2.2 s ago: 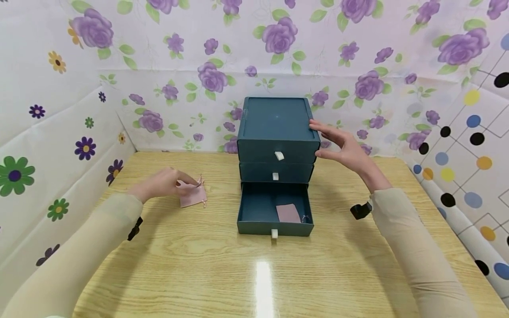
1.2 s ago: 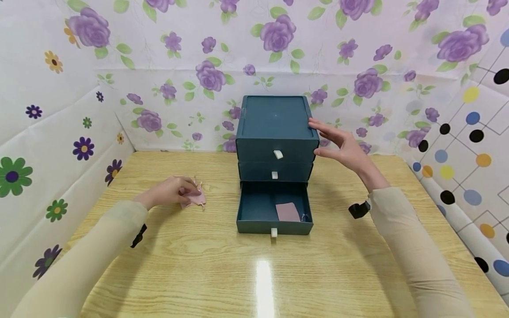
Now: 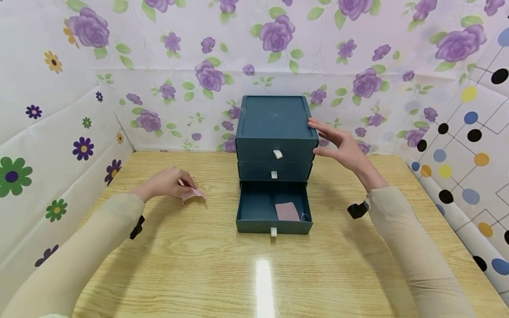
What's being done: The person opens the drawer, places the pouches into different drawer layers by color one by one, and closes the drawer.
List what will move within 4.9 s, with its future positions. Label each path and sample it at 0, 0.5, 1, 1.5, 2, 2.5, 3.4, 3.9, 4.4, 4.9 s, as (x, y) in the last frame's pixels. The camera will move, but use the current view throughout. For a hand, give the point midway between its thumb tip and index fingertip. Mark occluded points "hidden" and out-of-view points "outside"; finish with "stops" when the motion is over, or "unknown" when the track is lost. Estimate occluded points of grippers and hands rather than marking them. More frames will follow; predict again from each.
pink drawstring pouch: (193, 193) (199, 190) (203, 192) (208, 191) (225, 189) (246, 191) (281, 196) (289, 200) (291, 202) (290, 204)
left hand: (193, 189) (198, 187) (205, 189) (212, 190) (229, 191) (249, 191) (283, 195) (289, 198) stops

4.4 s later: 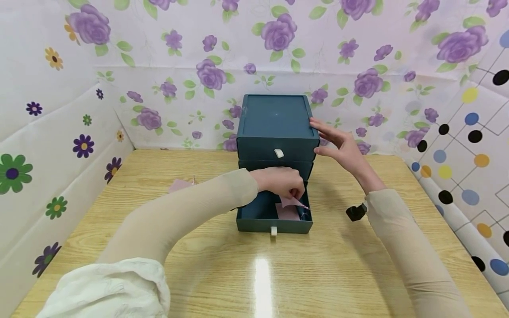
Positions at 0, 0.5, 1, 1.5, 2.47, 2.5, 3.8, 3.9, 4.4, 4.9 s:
left hand: (291, 199) (292, 198) (292, 199) (293, 198) (263, 181) (262, 180) (198, 161) (195, 163) (189, 174) (188, 185)

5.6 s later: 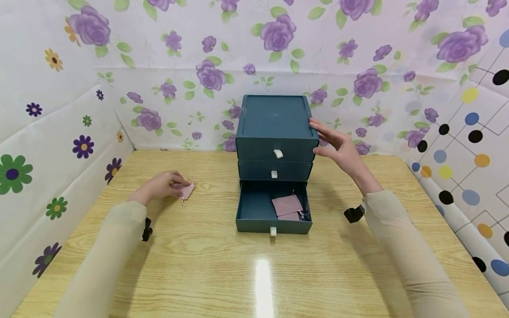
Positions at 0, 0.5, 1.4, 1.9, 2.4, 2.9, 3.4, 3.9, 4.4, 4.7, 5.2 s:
pink drawstring pouch: (185, 190) (184, 190) (182, 185) (185, 175) (201, 174) (219, 183) (240, 191) (261, 197) (276, 201) (284, 201) (289, 203)
left hand: (186, 188) (184, 187) (183, 178) (189, 168) (206, 168) (224, 178) (244, 186) (265, 192) (281, 197) (288, 197) (293, 198)

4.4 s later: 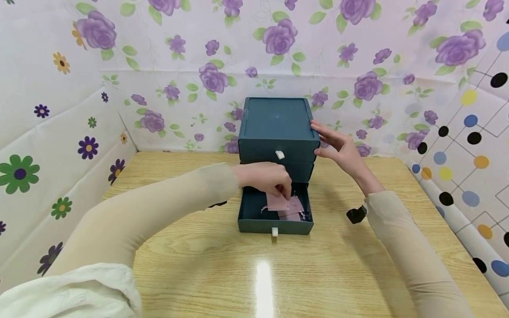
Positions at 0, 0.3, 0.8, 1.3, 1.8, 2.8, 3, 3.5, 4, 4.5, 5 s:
pink drawstring pouch: (278, 201) (286, 201) (291, 202) (286, 206) stops
left hand: (282, 197) (289, 197) (294, 199) (292, 200) (296, 200) (288, 198) (285, 200) (275, 222) (273, 234) (271, 233) (272, 228)

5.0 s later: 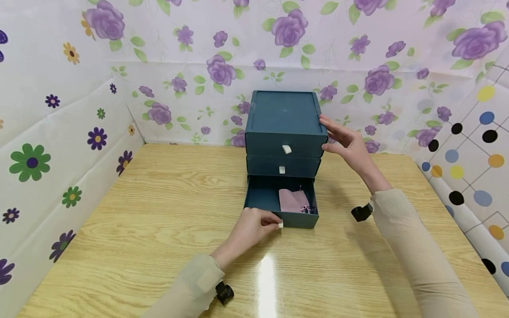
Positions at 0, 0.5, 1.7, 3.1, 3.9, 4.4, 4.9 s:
teal drawer with white pull tab: (282, 207) (280, 207) (280, 202) (280, 199) (281, 195) (281, 192) (281, 190)
left hand: (277, 222) (275, 224) (275, 219) (274, 213) (276, 206) (277, 203) (276, 200)

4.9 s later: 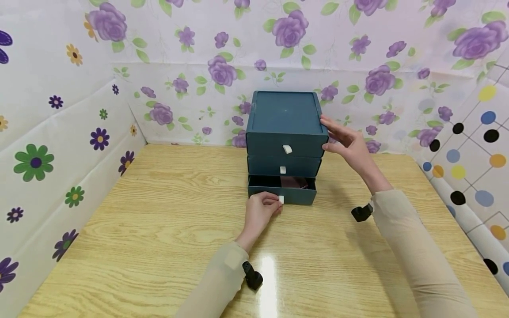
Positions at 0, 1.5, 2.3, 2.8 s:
left hand: (277, 200) (277, 187) stops

